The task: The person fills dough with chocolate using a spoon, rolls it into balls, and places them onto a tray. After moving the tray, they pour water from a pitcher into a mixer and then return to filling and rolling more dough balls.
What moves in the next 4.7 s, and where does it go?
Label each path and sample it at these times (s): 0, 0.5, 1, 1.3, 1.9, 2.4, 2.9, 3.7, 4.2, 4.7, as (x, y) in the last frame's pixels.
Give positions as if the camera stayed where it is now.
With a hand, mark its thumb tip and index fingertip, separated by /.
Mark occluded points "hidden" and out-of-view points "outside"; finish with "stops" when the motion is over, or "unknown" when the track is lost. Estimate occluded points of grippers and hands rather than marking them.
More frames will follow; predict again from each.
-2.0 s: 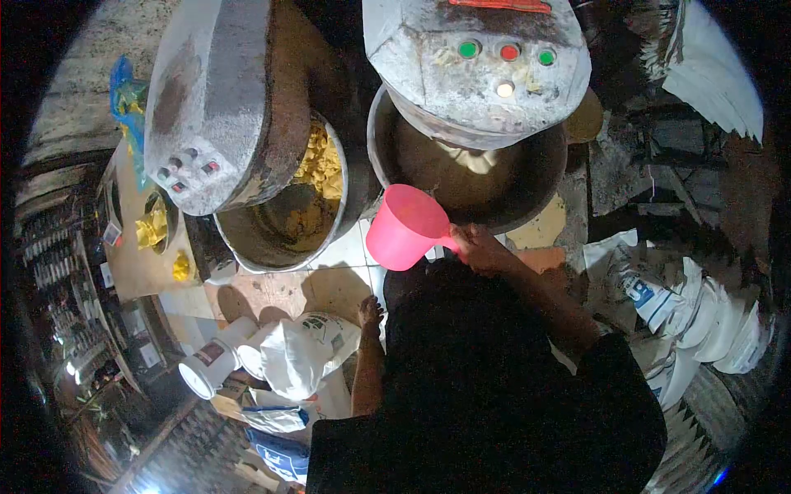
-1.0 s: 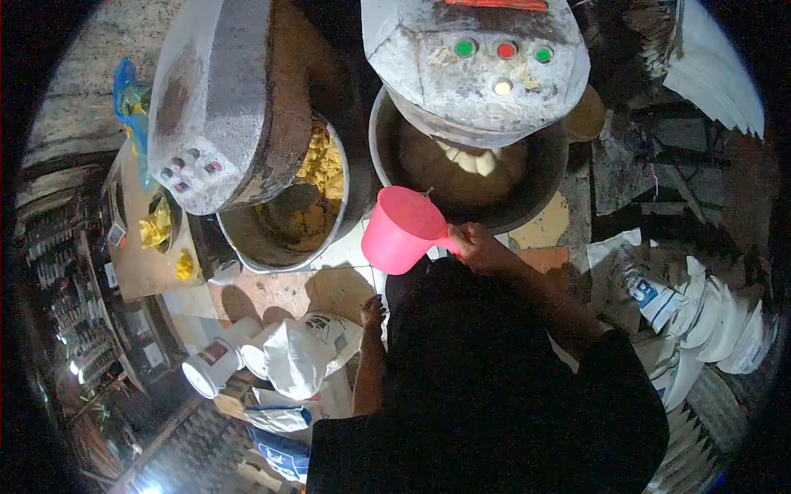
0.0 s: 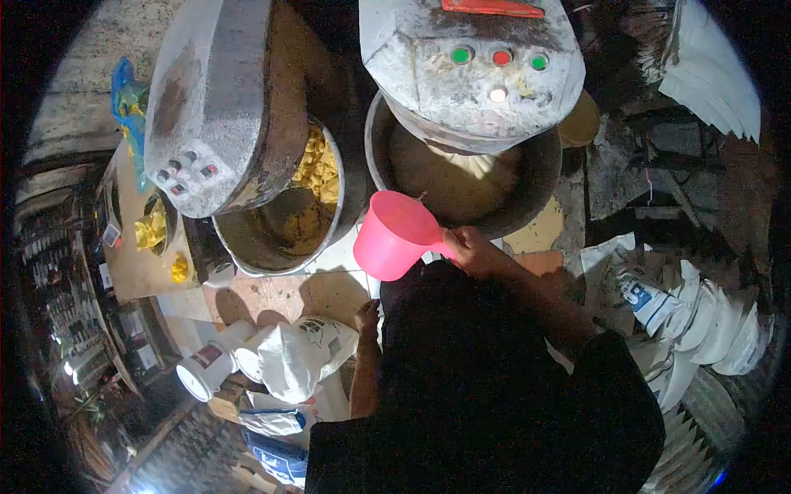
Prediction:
pink plastic pitcher: (397, 235) (395, 235) (393, 237) (392, 238) (392, 246) (352, 221) (104, 211) (94, 197) hidden hidden
left hand: (379, 301)/(377, 301) (372, 299)/(371, 301) (373, 300)/(372, 299) (372, 299)/(372, 299) (369, 310)/(369, 311) (349, 321)/(355, 321) (334, 370)/(339, 370) (264, 350)/(267, 349) (196, 359)/(199, 356) (143, 360)/(146, 359)
right hand: (446, 253)/(439, 243) (441, 236)/(436, 249) (448, 259)/(433, 244) (441, 250)/(433, 245) (439, 244)/(432, 253) (386, 242)/(396, 238) (126, 160)/(145, 156) (74, 182)/(70, 175) (118, 329)/(117, 328) (114, 311)/(114, 310)

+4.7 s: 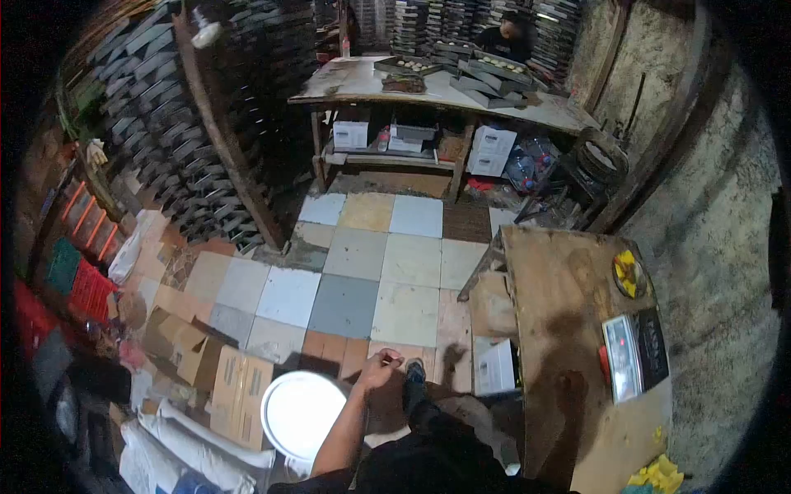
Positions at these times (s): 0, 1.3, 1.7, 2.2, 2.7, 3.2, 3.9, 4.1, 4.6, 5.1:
metal spoon: hidden (432, 93) (432, 93) (432, 93) (432, 93) (432, 93) (432, 93) (430, 93) (426, 94) (416, 93)
dough ball 1: hidden hidden hidden hidden (365, 87) (381, 77) (402, 84) (391, 95) (393, 105) (385, 99)
dough ball 4: hidden hidden hidden hidden (339, 92) (363, 87) stops
dough ball 5: hidden hidden hidden hidden (342, 93) (367, 84) stops
left hand: (402, 363)/(396, 361) (399, 78)/(397, 78) (422, 74)/(420, 74) (406, 63)/(404, 62) (347, 77)/(344, 79) (388, 54)/(376, 47) (412, 58)/(411, 61) (399, 70)/(402, 73) (388, 78)/(393, 83) (389, 73)/(388, 77)
right hand: (558, 378)/(560, 376) (476, 41)/(480, 40) (491, 63)/(493, 57) (457, 35)/(457, 35) (364, 68)/(362, 66) (384, 55)/(381, 55) (409, 58)/(409, 57) (400, 60)/(396, 67) (432, 95)/(427, 90) (424, 88)/(422, 90)

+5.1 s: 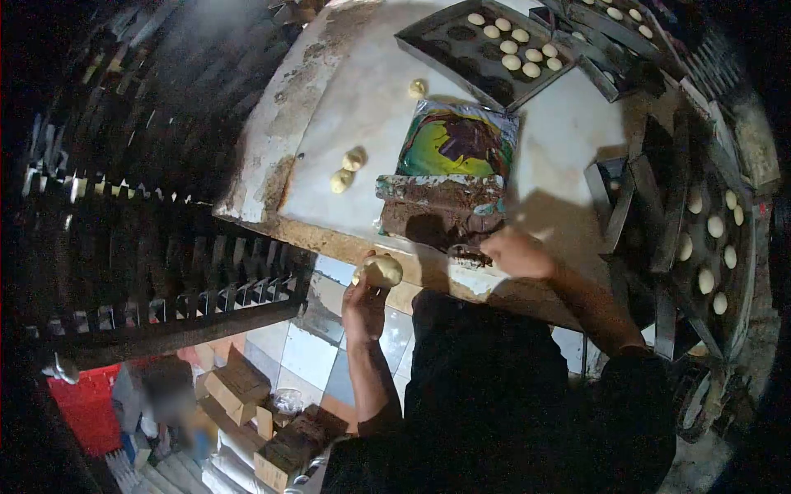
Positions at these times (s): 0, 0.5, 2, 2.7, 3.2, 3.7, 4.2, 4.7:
metal spoon: (471, 257) (505, 237) (517, 249) stops
dough ball 1: (379, 272) (440, 239) (412, 440) (697, 325) (715, 156) (698, 156) stops
dough ball 2: (730, 199) (730, 199) (730, 199) (730, 199) (730, 199) (729, 197) (716, 293) (617, 389)
left hand: (362, 275)/(372, 256) (416, 236)/(432, 225) (378, 446)/(429, 431) (721, 319)/(712, 319) (715, 308)/(722, 255) (449, 218)/(441, 202) (664, 315)/(663, 283) (644, 399)/(654, 366)
right hand: (495, 258)/(489, 253) (515, 256)/(506, 238) (434, 446)/(442, 433) (728, 350)/(738, 330) (715, 164)/(714, 148) (727, 203)/(739, 198) (723, 313)/(730, 280) (634, 377)/(635, 369)

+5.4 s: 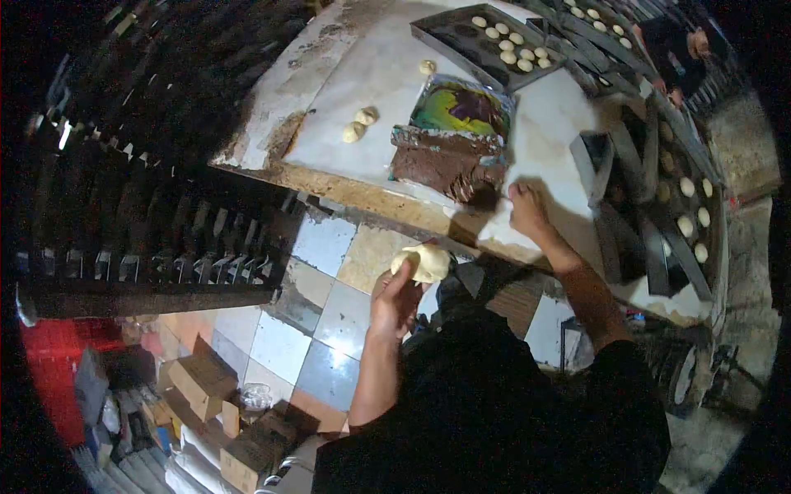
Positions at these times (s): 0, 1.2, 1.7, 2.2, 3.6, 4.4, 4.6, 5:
metal spoon: (504, 198) (477, 191) (516, 206) stops
dough ball 2: (421, 263) (455, 170) (363, 306) (407, 346) (683, 157) stops
dough ball 3: (707, 188) (707, 188) (707, 188) (707, 188) (707, 188) (637, 253) (572, 299) (439, 293)
left hand: (404, 260)/(422, 246) (445, 157)/(454, 151) (359, 329)/(357, 283) (388, 383)/(417, 323) (701, 222)/(703, 201) (691, 253)/(687, 216) (641, 333)/(618, 263) (443, 305)/(459, 305)
right hand: (519, 208)/(513, 189) (492, 182)/(490, 177) (381, 307)/(380, 274) (423, 354)/(428, 331) (688, 159)/(692, 146) (695, 267)/(709, 233) (622, 314)/(630, 285) (454, 274)/(439, 268)

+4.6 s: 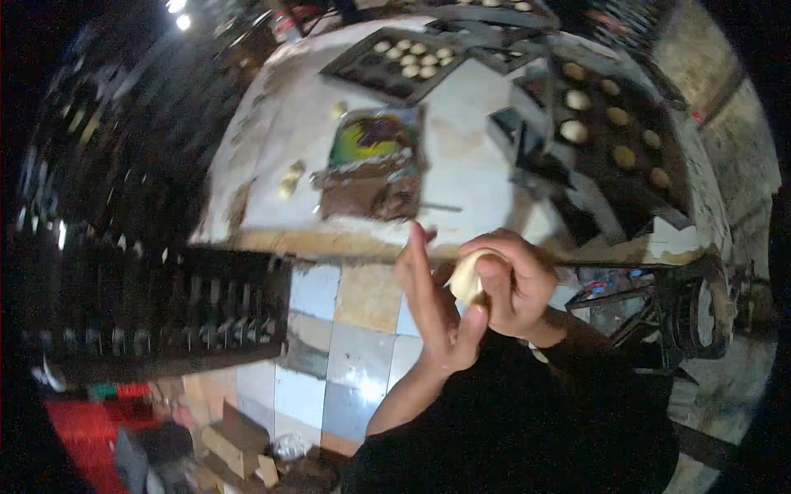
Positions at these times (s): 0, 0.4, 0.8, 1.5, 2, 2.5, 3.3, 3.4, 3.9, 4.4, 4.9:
metal spoon: (439, 207) (439, 207) (423, 205) (396, 204) (385, 211) (438, 206) stops
dough ball 3: (467, 278) (359, 308) (321, 266) (363, 205) (337, 199) (271, 357) (388, 351) (446, 305) (623, 191) (646, 109) (643, 108)
left hand: (477, 292)/(420, 227) (346, 313)/(364, 310) (302, 268)/(314, 257) (346, 198)/(358, 195) (317, 196)/(329, 185) (267, 373)/(259, 339) (404, 375)/(389, 342) (488, 330)/(426, 281) (631, 200)/(621, 195) (651, 180)/(648, 154) (358, 199)/(348, 197)
right hand: (468, 277)/(465, 243) (335, 283)/(333, 282) (435, 206)/(424, 195) (402, 184)/(393, 185) (371, 204)/(372, 190) (272, 354)/(262, 330) (419, 370)/(412, 356) (476, 328)/(482, 308) (655, 190)/(651, 164) (645, 115)/(644, 101) (664, 94)/(659, 82)

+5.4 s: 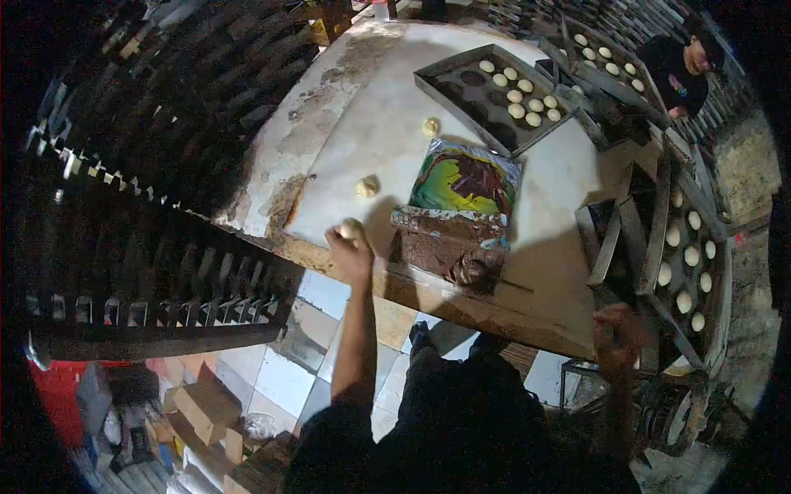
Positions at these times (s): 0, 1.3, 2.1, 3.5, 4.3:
metal spoon: (513, 285) (513, 285) (513, 285) (513, 285) (498, 271)
metal baking tray with dough pieces: (494, 99) (494, 99) (470, 68) (703, 282) (699, 258)
dough ball 4: (350, 230) (531, 252) (309, 216) (538, 333) (377, 355)
left hand: (358, 222)/(345, 228) (514, 246)/(525, 250) (293, 218)/(306, 210) (530, 334)/(538, 313) (366, 356)/(377, 343)
right hand: (588, 322)/(591, 309) (549, 201)/(537, 197) (493, 92)/(496, 96) (697, 374)/(700, 371) (510, 283)/(503, 264)

